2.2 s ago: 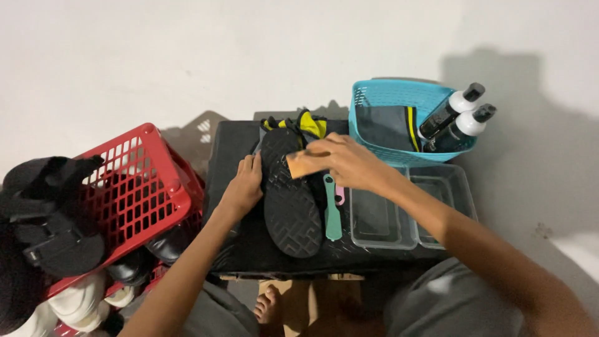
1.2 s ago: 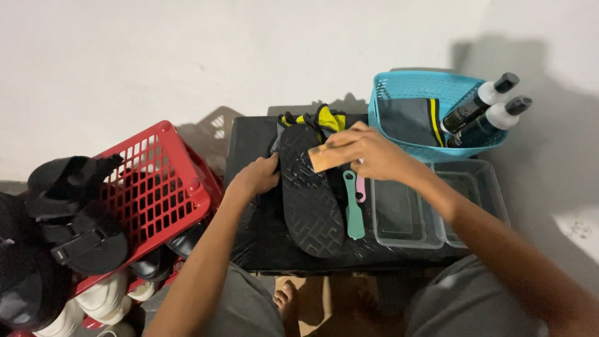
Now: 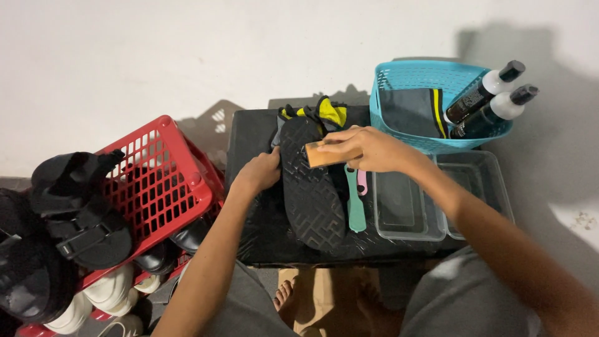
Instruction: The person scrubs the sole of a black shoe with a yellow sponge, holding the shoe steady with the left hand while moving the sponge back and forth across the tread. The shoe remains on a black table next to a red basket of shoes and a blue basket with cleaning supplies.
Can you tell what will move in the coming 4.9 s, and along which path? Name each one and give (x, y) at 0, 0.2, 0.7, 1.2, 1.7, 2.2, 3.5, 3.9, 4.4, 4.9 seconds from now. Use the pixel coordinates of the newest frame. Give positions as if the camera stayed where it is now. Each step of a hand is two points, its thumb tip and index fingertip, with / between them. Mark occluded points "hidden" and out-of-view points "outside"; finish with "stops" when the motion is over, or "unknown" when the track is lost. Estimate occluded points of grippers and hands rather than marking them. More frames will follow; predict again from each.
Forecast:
tan wooden scrub brush: (327, 154) (326, 148) (329, 152) (328, 148) (328, 143) (327, 155) (329, 145) (319, 159) (318, 145) (318, 140)
right hand: (349, 158)/(318, 144) (352, 156)/(318, 139) (352, 156)/(319, 144) (352, 154)/(320, 141) (351, 147)/(319, 135) (351, 157)/(319, 148) (353, 150)/(323, 138) (340, 162)/(313, 148) (331, 153)/(320, 144) (337, 150)/(314, 139)

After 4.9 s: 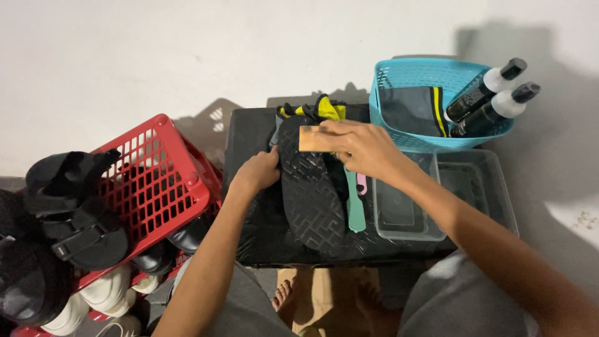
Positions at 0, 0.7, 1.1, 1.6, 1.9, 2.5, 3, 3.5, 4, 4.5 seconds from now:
tan wooden scrub brush: (318, 139) (318, 147) (318, 139) (323, 138) (323, 136) (322, 137) (324, 149) (322, 148) (323, 142) (321, 154)
right hand: (337, 150)/(314, 139) (324, 158)/(343, 155) (327, 170)/(334, 161) (342, 153)/(330, 143) (344, 147)/(325, 136) (344, 143)/(322, 132) (348, 153)/(318, 144) (341, 153)/(316, 145) (344, 148)/(319, 140) (343, 155)/(320, 148)

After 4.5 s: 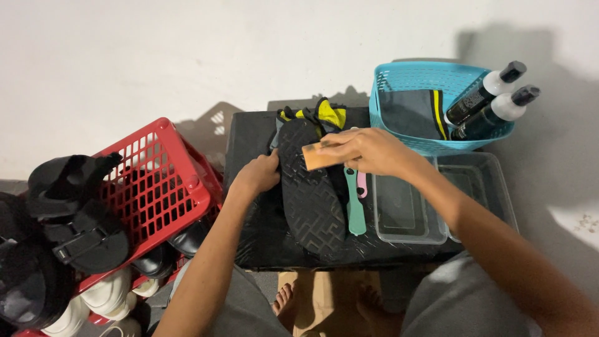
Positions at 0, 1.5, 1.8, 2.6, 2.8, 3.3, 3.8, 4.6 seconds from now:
tan wooden scrub brush: (323, 156) (314, 149) (306, 159) (305, 155) (302, 155) (301, 148) (300, 152) (300, 153)
right hand: (346, 158)/(322, 150) (329, 159)/(315, 146) (323, 163)/(312, 154) (319, 165)/(310, 156) (318, 166)/(305, 156) (319, 158)/(310, 145) (319, 168)/(299, 157) (318, 171)/(304, 156)

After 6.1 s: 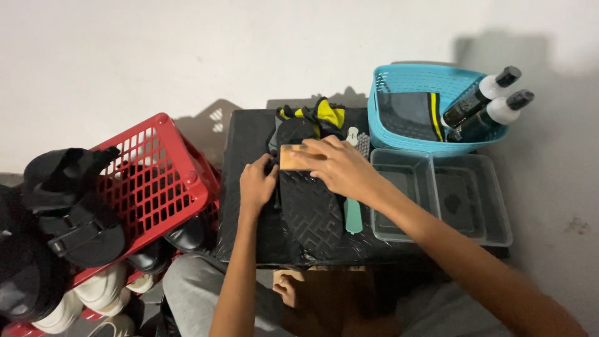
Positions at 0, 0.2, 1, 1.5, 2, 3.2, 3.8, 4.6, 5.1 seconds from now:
tan wooden scrub brush: (298, 157) (300, 152) (298, 151) (295, 150) (291, 157) (293, 155) (284, 163) (292, 163) (295, 148)
right hand: (311, 166)/(303, 156) (308, 165)/(298, 156) (313, 164)/(296, 149) (309, 157)/(293, 147) (298, 163)/(289, 156) (302, 169)/(292, 151) (301, 168)/(295, 163) (305, 164)/(290, 161) (302, 173)/(291, 167)

